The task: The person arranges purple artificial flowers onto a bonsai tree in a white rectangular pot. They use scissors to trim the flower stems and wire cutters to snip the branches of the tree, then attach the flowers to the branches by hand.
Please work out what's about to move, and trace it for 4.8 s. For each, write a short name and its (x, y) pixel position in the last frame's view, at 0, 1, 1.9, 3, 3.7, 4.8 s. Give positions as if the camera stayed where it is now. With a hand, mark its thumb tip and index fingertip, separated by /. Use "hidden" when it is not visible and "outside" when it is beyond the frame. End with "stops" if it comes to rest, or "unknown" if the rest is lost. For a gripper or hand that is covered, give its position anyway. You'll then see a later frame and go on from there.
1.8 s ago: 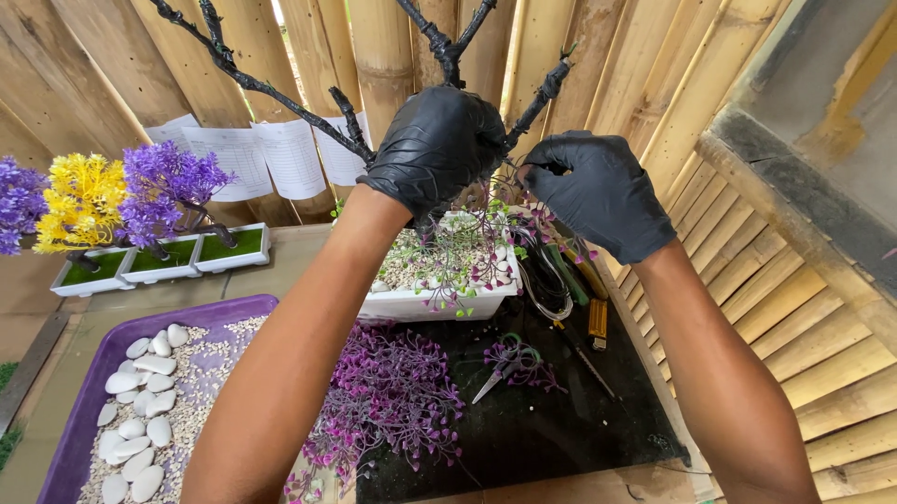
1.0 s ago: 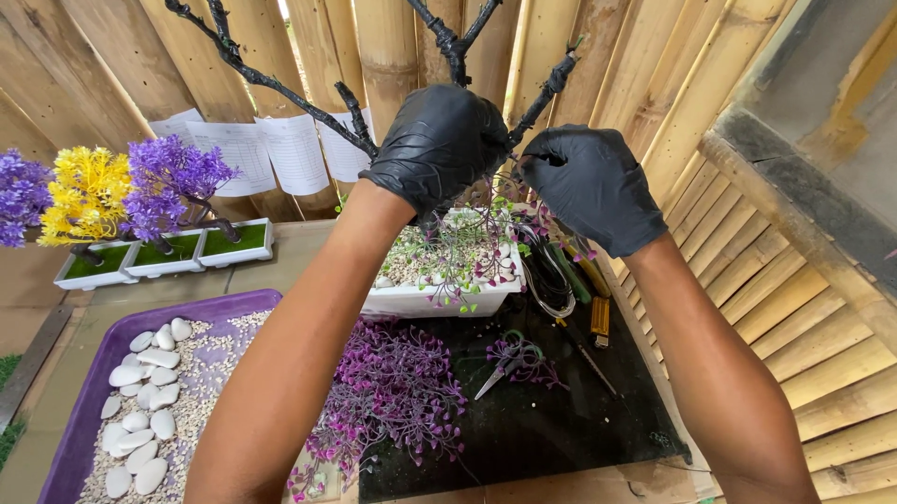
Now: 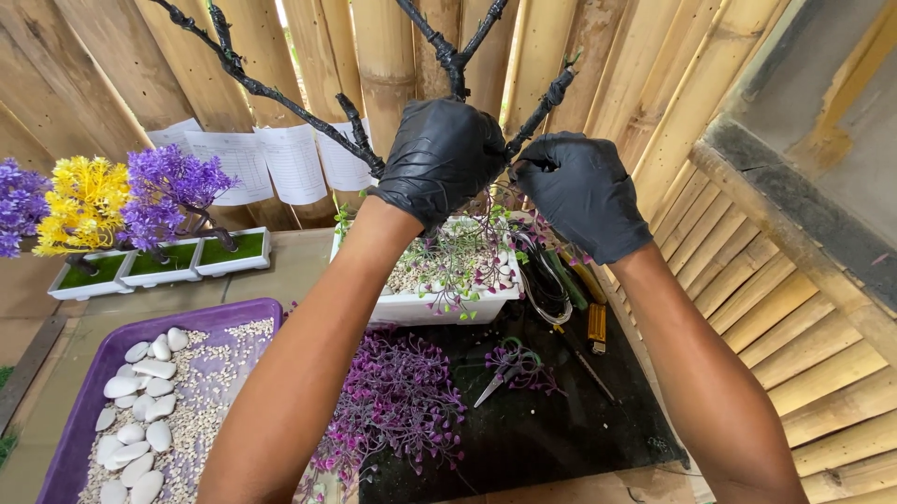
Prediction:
left hand: (504, 159)/(500, 146) (523, 158)/(489, 145) (397, 110)/(403, 126) (405, 466)/(401, 443) (404, 466)/(401, 439) (397, 466)/(395, 410)
right hand: (512, 164)/(515, 161) (509, 157)/(516, 174) (610, 174)/(610, 173) (409, 387)/(389, 365) (433, 374)/(434, 350) (474, 382)/(476, 363)

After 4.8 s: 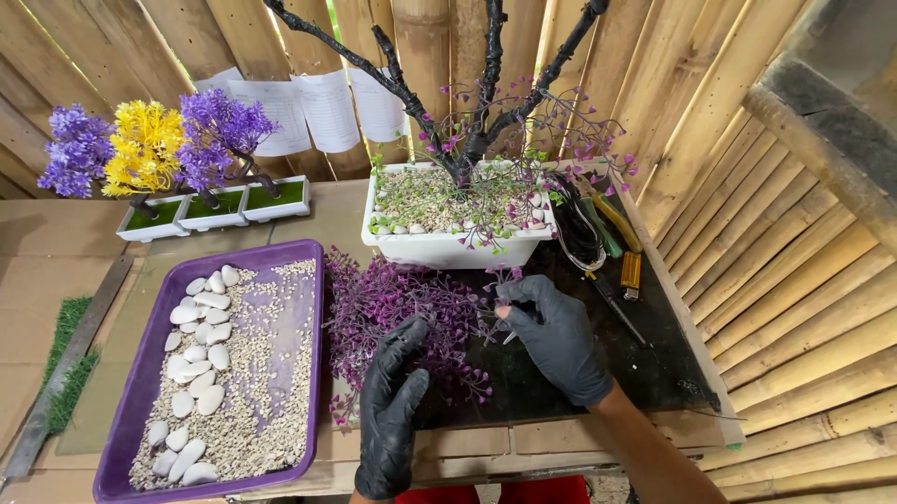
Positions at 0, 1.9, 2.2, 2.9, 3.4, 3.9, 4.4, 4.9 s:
purple artificial flower sprig: (496, 297) (619, 294) (741, 91) (650, 21) stops
left hand: (426, 370)/(425, 326) (538, 325)/(538, 323) (546, 147)/(547, 116) (537, 89)/(545, 52) (538, 88)/(540, 23) (527, 79)/(535, 64) (533, 88)/(540, 69) (533, 90)/(538, 68)
right hand: (500, 309)/(503, 293) (562, 336)/(578, 308) (619, 141)/(638, 131) (567, 52)/(583, 49) (579, 77)/(580, 71) (581, 74)/(581, 69) (582, 73)/(582, 67) (576, 69)/(577, 61)

